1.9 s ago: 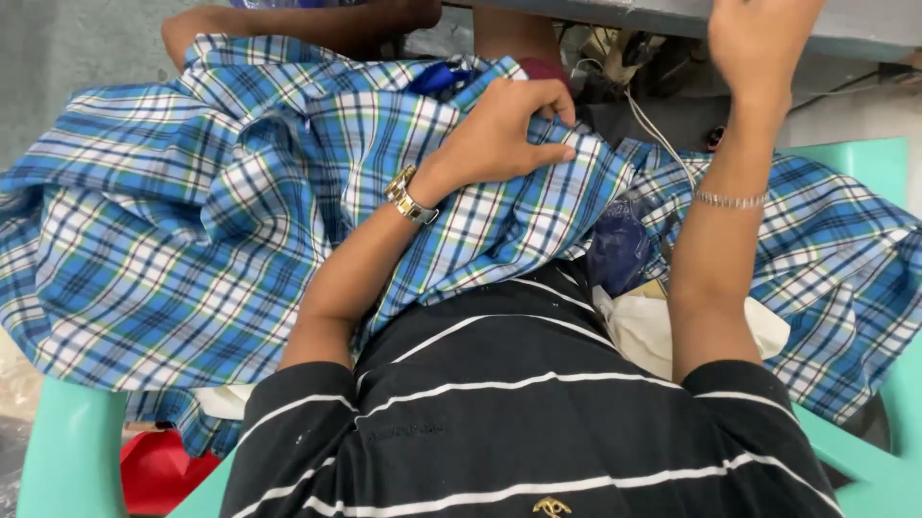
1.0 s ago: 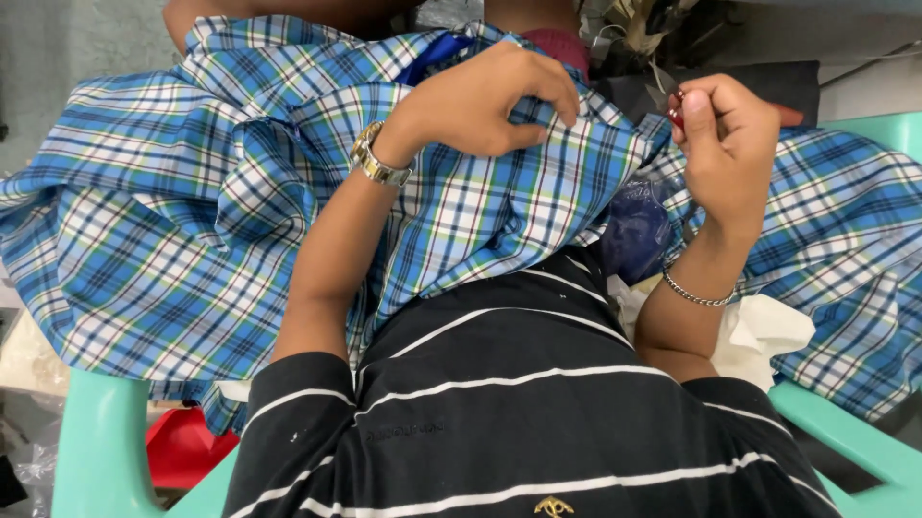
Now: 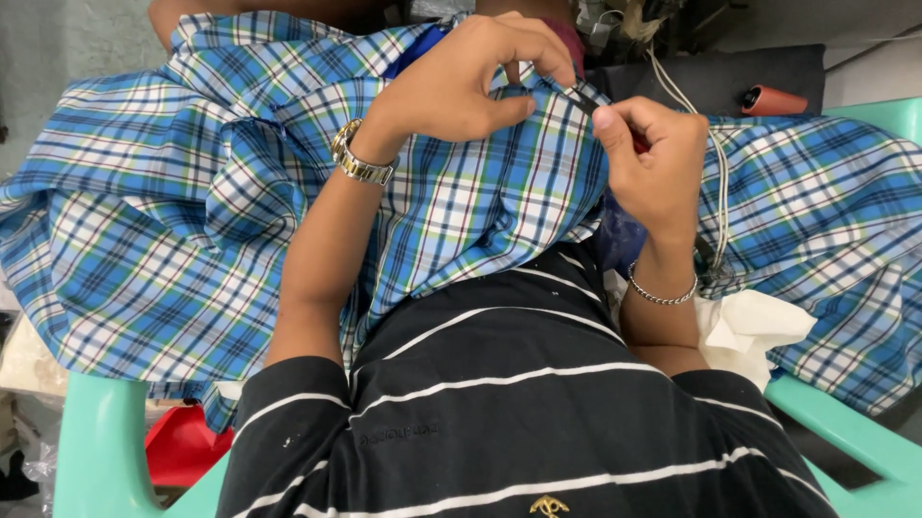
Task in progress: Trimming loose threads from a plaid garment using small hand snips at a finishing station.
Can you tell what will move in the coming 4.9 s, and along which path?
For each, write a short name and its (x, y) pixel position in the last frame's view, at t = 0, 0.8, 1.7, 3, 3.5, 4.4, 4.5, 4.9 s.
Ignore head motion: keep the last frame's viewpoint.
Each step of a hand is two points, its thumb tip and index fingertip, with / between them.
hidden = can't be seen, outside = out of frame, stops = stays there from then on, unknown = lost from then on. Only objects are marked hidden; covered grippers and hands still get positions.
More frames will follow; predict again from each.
red-handled thread snips: (594, 109) (575, 106) (593, 100) (582, 103) (585, 97) (624, 125) (624, 126) (581, 99)
left hand: (533, 101)/(571, 86) (530, 112)/(571, 94) (543, 96)/(578, 60) (580, 61)/(569, 72) stops
right hand: (597, 107)/(596, 139) (577, 97)/(578, 143) (604, 95)/(592, 138) (589, 97)/(581, 133) (590, 90)/(588, 135) stops

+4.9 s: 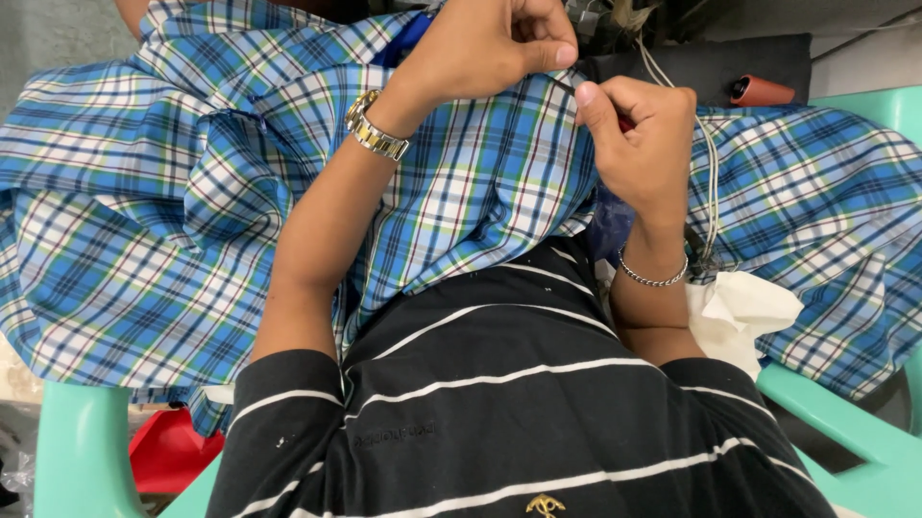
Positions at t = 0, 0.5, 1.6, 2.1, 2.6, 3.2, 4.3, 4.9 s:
blue plaid garment with blue lining: (305, 155) (303, 153) (349, 176) (344, 182) (338, 186) (271, 175) (291, 170) (299, 185)
red-handled thread snips: (575, 89) (569, 87) (590, 91) (607, 92) (613, 87) (630, 67) (638, 66) (625, 201)
left hand: (579, 54)/(567, 65) (583, 54)/(569, 64) (475, 49)/(470, 64) (482, 64)/(465, 80) (450, 15)/(444, 44) (509, 38)/(498, 38) (573, 122)/(542, 99) (506, 181)/(516, 167)
right hand: (580, 83)/(580, 132) (574, 81)/(577, 129) (603, 69)/(588, 100) (578, 90)/(588, 99) (591, 73)/(587, 84) (630, 72)/(618, 80) (640, 76)/(638, 69) (564, 183)/(579, 195)

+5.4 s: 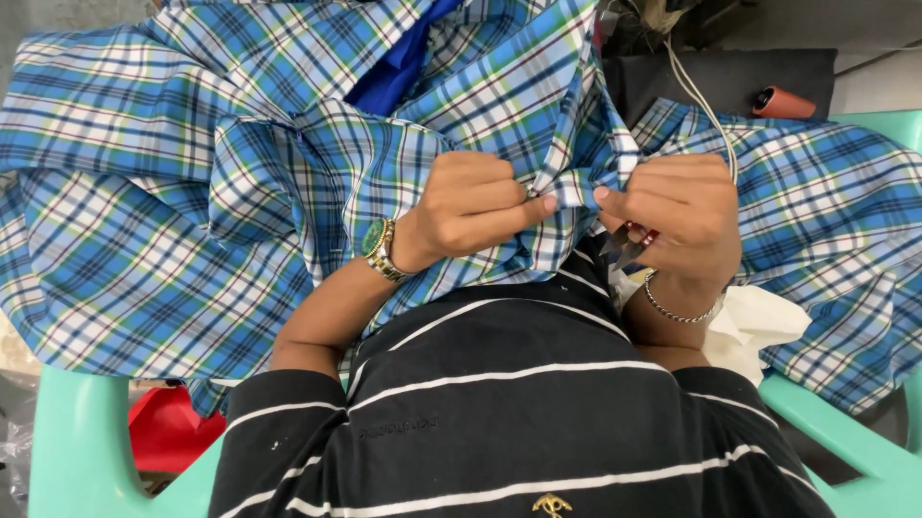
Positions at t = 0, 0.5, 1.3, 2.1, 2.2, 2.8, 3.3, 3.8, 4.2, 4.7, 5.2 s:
red-handled thread snips: (634, 242) (673, 171) (616, 177) (631, 171) (617, 173) (602, 173) (580, 156) (580, 158) (588, 156) (606, 152) (576, 170)
left hand: (532, 199)/(554, 213) (541, 166)/(550, 181) (543, 158)/(551, 184) (557, 166)/(554, 142) (556, 167)/(543, 137) (539, 143)/(530, 111) (546, 149)/(531, 108) (547, 153)/(533, 112) (546, 156)/(533, 115) (564, 158)/(559, 131) (546, 146)/(537, 154)
right hand: (599, 187)/(611, 212) (667, 189)/(636, 165) (578, 172)/(596, 174) (570, 189)/(603, 125) (558, 181)/(582, 142) (572, 195)/(581, 146) (549, 160)/(563, 146) (551, 156)/(563, 154) (559, 160)/(571, 150) (569, 145)/(585, 143) (544, 171)/(562, 173)

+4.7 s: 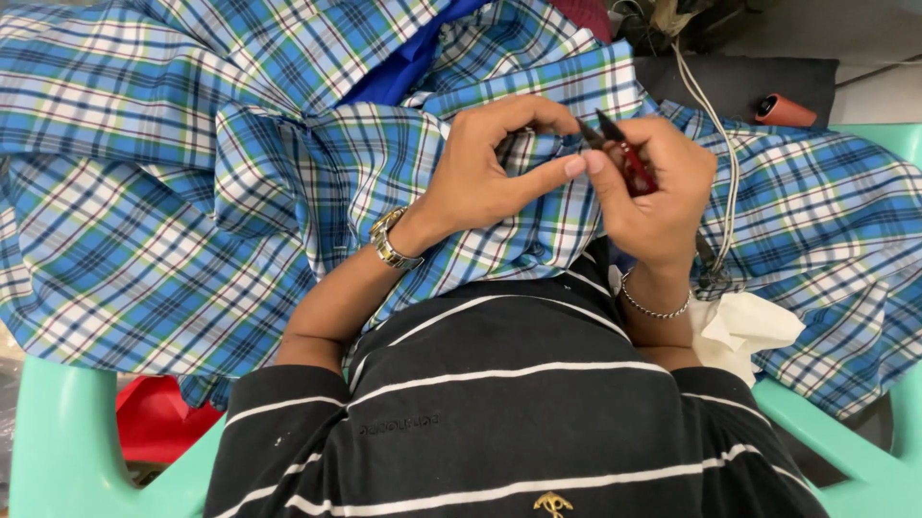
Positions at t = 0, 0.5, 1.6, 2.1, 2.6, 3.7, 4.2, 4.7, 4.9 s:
blue plaid garment with blue lining: (331, 173) (360, 162) (325, 176) (360, 158) (446, 132) (416, 140) (361, 137) (356, 136) (376, 118)
red-handled thread snips: (624, 155) (592, 173) hidden hidden hidden hidden hidden hidden hidden
left hand: (584, 160)/(579, 132) (567, 147)/(556, 155) (546, 225)/(546, 223) outside/(365, 2) outside (485, 4)/(443, 68) (577, 108)/(557, 133) (638, 141)/(672, 82) (656, 112)/(656, 90)
right hand: (587, 146)/(602, 145) (560, 172)/(578, 175) (620, 72)/(617, 27) (547, 216)/(527, 227) (657, 102)/(655, 95) (700, 88)/(643, 71) (596, 134)/(653, 96) (648, 127)/(644, 159) (654, 125)/(637, 125)

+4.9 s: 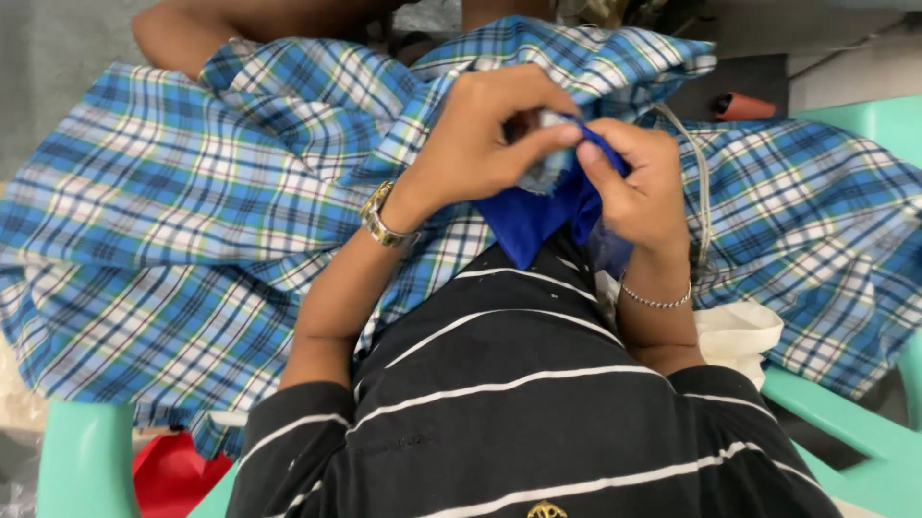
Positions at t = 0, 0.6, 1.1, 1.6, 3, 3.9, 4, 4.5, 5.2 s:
blue plaid garment with blue lining: (331, 165) (347, 164) (349, 171) (349, 169) (331, 177) (351, 157) stops
red-handled thread snips: hidden hidden (518, 208) (539, 139) (604, 135) (662, 131) (654, 148) (563, 229) (558, 228)
left hand: (574, 130)/(575, 111) (528, 102)/(529, 96) (533, 114)/(529, 109) (525, 118)/(526, 115) (487, 112)/(496, 112) (404, 129)/(408, 133) (406, 149)/(412, 151) (426, 244)/(435, 249) (421, 243)/(429, 242)
right hand: (584, 141)/(575, 143) (684, 10)/(663, 35) (520, 196)/(511, 211) (550, 132)/(542, 154) (579, 132)/(588, 134) (637, 136)/(639, 128) (629, 150)/(628, 139) (571, 207)/(548, 227) (562, 200)/(543, 231)

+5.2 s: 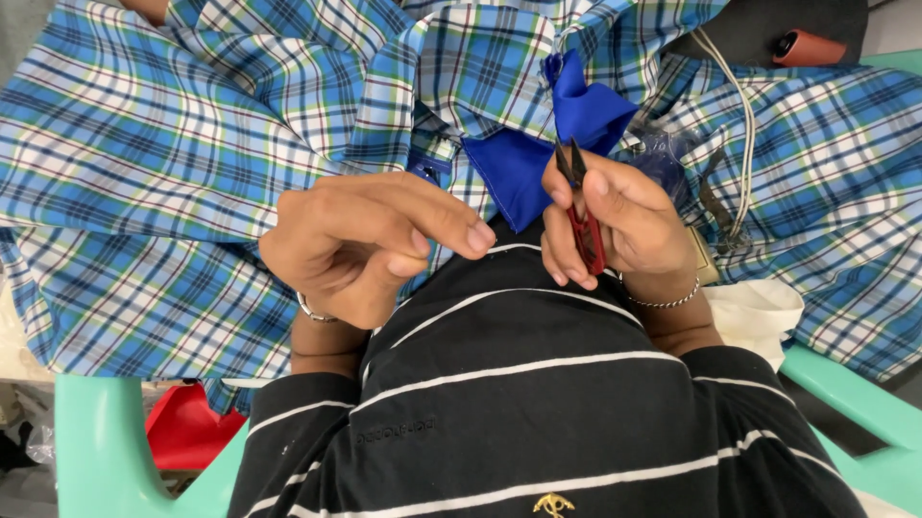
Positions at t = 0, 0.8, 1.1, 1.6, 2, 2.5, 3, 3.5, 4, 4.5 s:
red-handled thread snips: (582, 213) (589, 207) (751, 108) (667, 123) (647, 128) (693, 110) (673, 116) (609, 128) (657, 105) (674, 107)
left hand: (413, 253)/(424, 249) (362, 232)/(373, 224) (143, 13)/outside (661, 374)/(661, 383) (611, 415)/(614, 403) (597, 124)/(561, 126) (584, 69)/(568, 83) (563, 62)/(570, 80) (590, 85)/(573, 86) (613, 60)/(574, 58)
right hand: (590, 181)/(564, 214) (600, 183)/(580, 208) (753, 121)/(710, 116) (609, 97)/(612, 91) (591, 103)/(599, 90) (646, 79)/(652, 70) (625, 98)/(627, 87) (628, 106)/(562, 122) (606, 89)/(616, 88) (624, 89)/(641, 89)

